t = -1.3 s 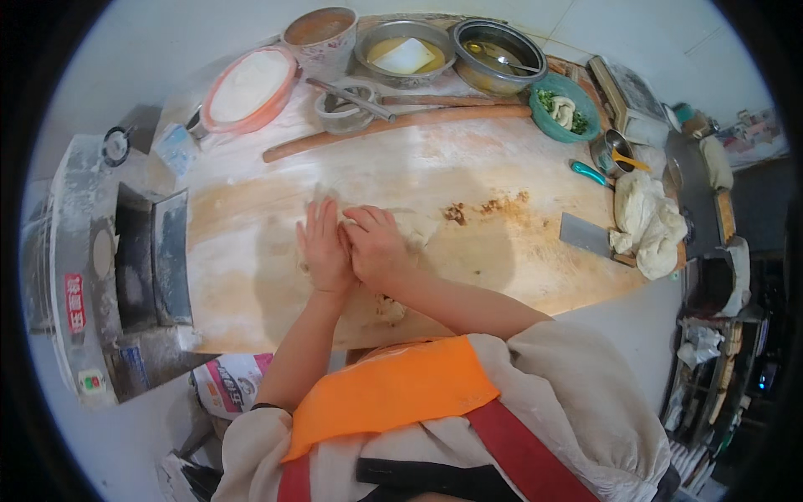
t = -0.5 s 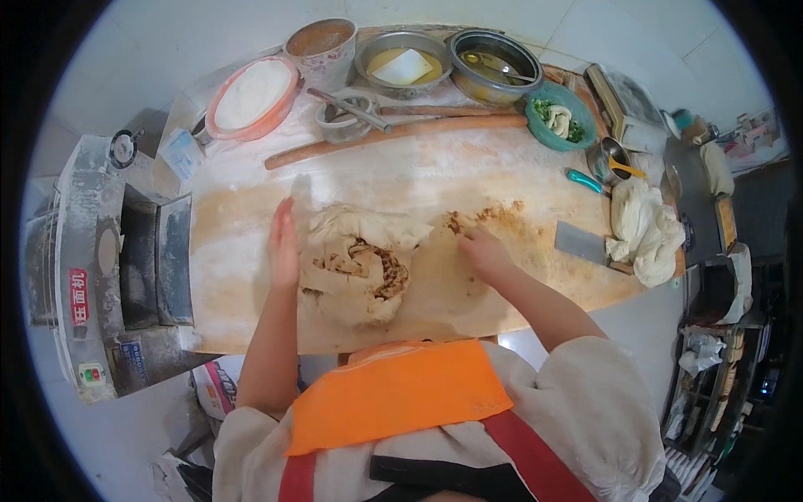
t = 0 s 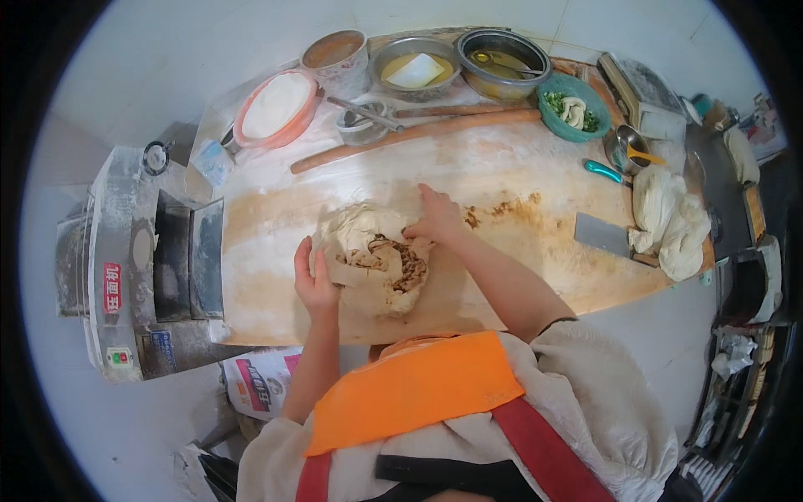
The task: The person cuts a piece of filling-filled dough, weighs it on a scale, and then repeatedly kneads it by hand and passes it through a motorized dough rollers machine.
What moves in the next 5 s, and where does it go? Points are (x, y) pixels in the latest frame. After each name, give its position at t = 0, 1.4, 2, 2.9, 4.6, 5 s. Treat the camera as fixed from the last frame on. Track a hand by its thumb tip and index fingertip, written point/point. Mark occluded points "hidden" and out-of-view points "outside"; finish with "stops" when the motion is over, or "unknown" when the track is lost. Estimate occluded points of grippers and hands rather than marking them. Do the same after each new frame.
steel cleaver with dark handle: (611, 238) (547, 237) (487, 270) (558, 210) (584, 190) (584, 190)
left hand: (320, 253)/(309, 239) (322, 279)/(307, 267) (327, 276)/(308, 264) (330, 258)/(313, 250) (354, 254)/(326, 230) (334, 262)/(316, 243)
right hand: (411, 226)/(415, 206) (546, 261)/(548, 261) (499, 290)/(504, 298) (581, 239)/(578, 225) (359, 311)/(345, 289) (389, 224)/(394, 205)

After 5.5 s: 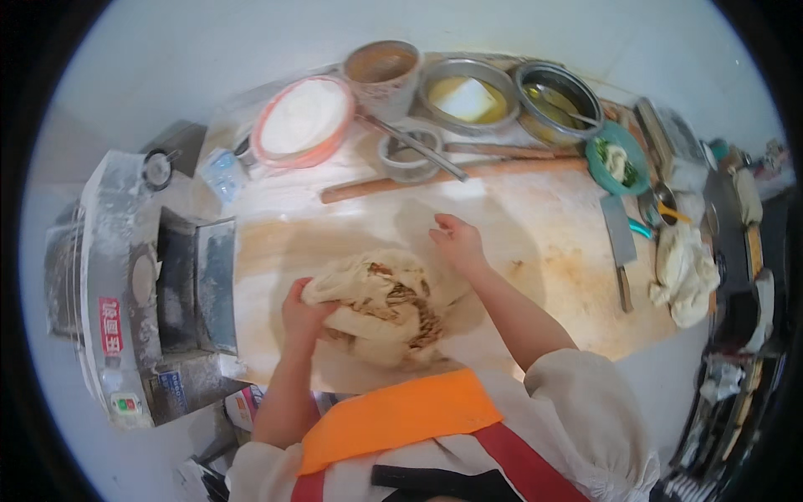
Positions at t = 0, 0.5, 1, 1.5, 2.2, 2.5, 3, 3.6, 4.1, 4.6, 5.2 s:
large dough with brown filling: (374, 307) (303, 297) (305, 300) (303, 300) (104, 312) hidden (78, 283) (74, 278) (74, 279) (91, 265) (79, 273)
left hand: (332, 305)/(313, 282) (274, 319)/(250, 295) (283, 311)/(258, 290) (270, 310)/(258, 293) (75, 293)/(63, 260) unknown
right hand: (431, 228)/(433, 217) (443, 153)/(445, 150) (299, 152)/(293, 146) (392, 201)/(393, 189) (127, 233)/(118, 189) (211, 256)/(206, 243) (219, 201)/(214, 181) (213, 182)/(207, 169) (289, 252)/(287, 243) (166, 189)/(163, 166) (148, 415)/(130, 411)

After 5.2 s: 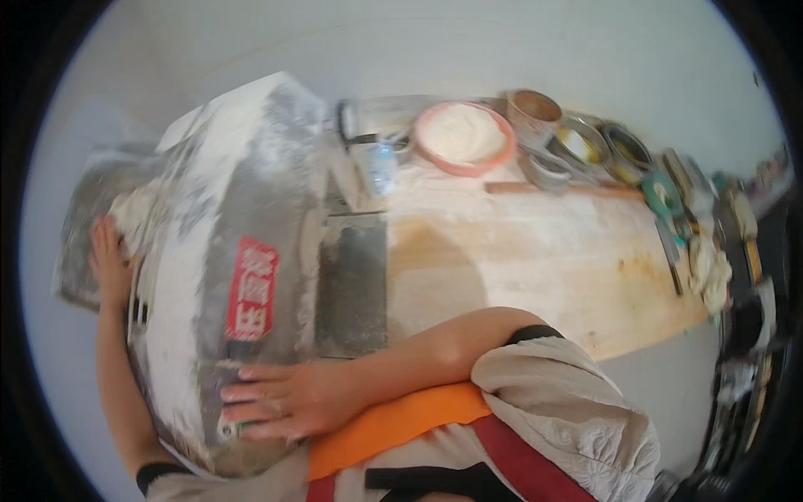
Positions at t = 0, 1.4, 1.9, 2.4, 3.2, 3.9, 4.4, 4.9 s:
large dough with brown filling: (136, 216) (305, 267) (314, 278) (326, 289) (399, 287) (378, 288) (439, 290) (378, 293)
left hand: (128, 253)/(109, 219) (172, 238)/(171, 201) (164, 230)/(169, 195) (138, 221)/(141, 184) (477, 339)/(459, 318) (431, 336)/(406, 312) (504, 343)/(493, 343) (429, 337)/(405, 315)
right hand: (288, 440)/(251, 436) (315, 257)/(313, 261) (316, 265)/(323, 263) (349, 262)/(353, 260) (500, 275)/(496, 268) (421, 246)/(427, 222) (532, 241)/(528, 225) (430, 248)/(432, 229)

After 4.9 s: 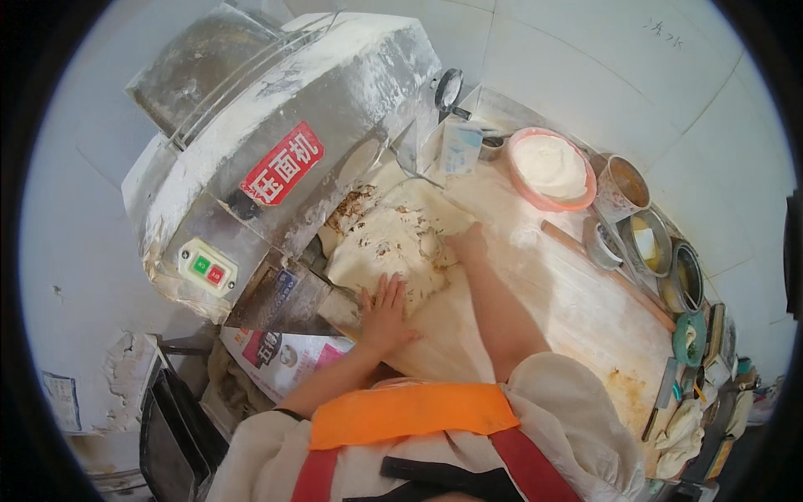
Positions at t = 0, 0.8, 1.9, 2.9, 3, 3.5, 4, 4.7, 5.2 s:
large dough with brown filling: (395, 248) (458, 266) (472, 292) (477, 287) (479, 284) outside (244, 78) (249, 78) (356, 210)
left hand: (411, 311)/(403, 278) (394, 268)/(397, 263) (400, 249)/(400, 242) (442, 297)/(443, 297) (450, 273)/(453, 269) unknown
right hand: (465, 242)/(476, 228) (529, 221)/(531, 197) (503, 362)/(514, 357) (522, 313)/(518, 313) (537, 289)/(528, 284) outside (388, 143)/(386, 140) (405, 233)/(406, 233) (352, 200)/(357, 198)

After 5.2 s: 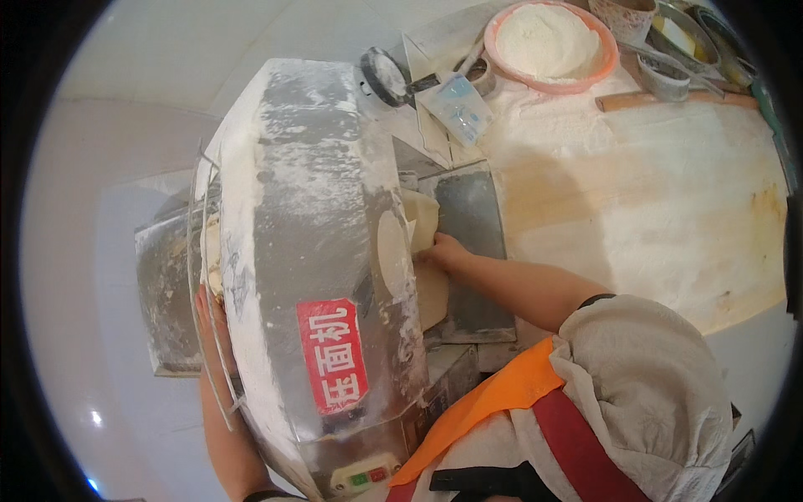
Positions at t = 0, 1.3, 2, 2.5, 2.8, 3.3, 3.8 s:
large dough with brown filling: (427, 261) (515, 245) (506, 260) (579, 241) (592, 230) (581, 226) (617, 224)
left hand: (231, 316)/(205, 289) (613, 287)/(597, 273) (514, 317)/(484, 306) (626, 323)/(624, 310) (539, 286)/(547, 276) (564, 259)/(534, 262) (606, 286)/(581, 252)
right hand: (415, 256)/(417, 246) (612, 221)/(605, 208) (534, 179)/(538, 149) (669, 174)/(664, 147) (606, 116)/(590, 86) (639, 214)/(648, 206) (645, 231)/(637, 211)

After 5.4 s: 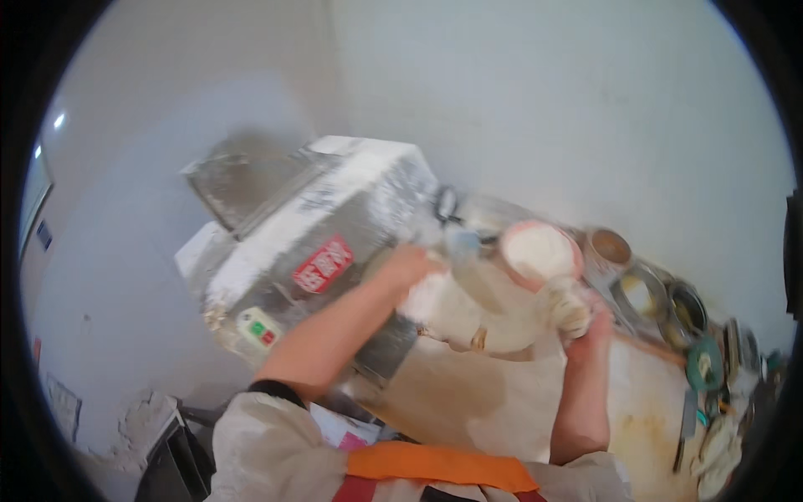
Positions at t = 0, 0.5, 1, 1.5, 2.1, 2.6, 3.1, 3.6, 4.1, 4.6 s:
large dough with brown filling: (487, 307) (263, 180) (288, 186) (283, 164) (365, 304) (382, 315) (406, 332) (430, 349) (477, 383) (563, 411)
left hand: (444, 271)/(440, 268) (239, 163)/(231, 134) (265, 213)/(262, 170) (251, 204)/(266, 179) unknown
right hand: (583, 293)/(572, 284) (285, 186)/(278, 189) (422, 357)/(424, 356) (392, 326)/(390, 328) (375, 312)/(389, 311) (411, 336)/(426, 330) (460, 368)/(463, 361) (504, 385)/(503, 377) (577, 412)/(576, 405) (676, 428)/(682, 415)

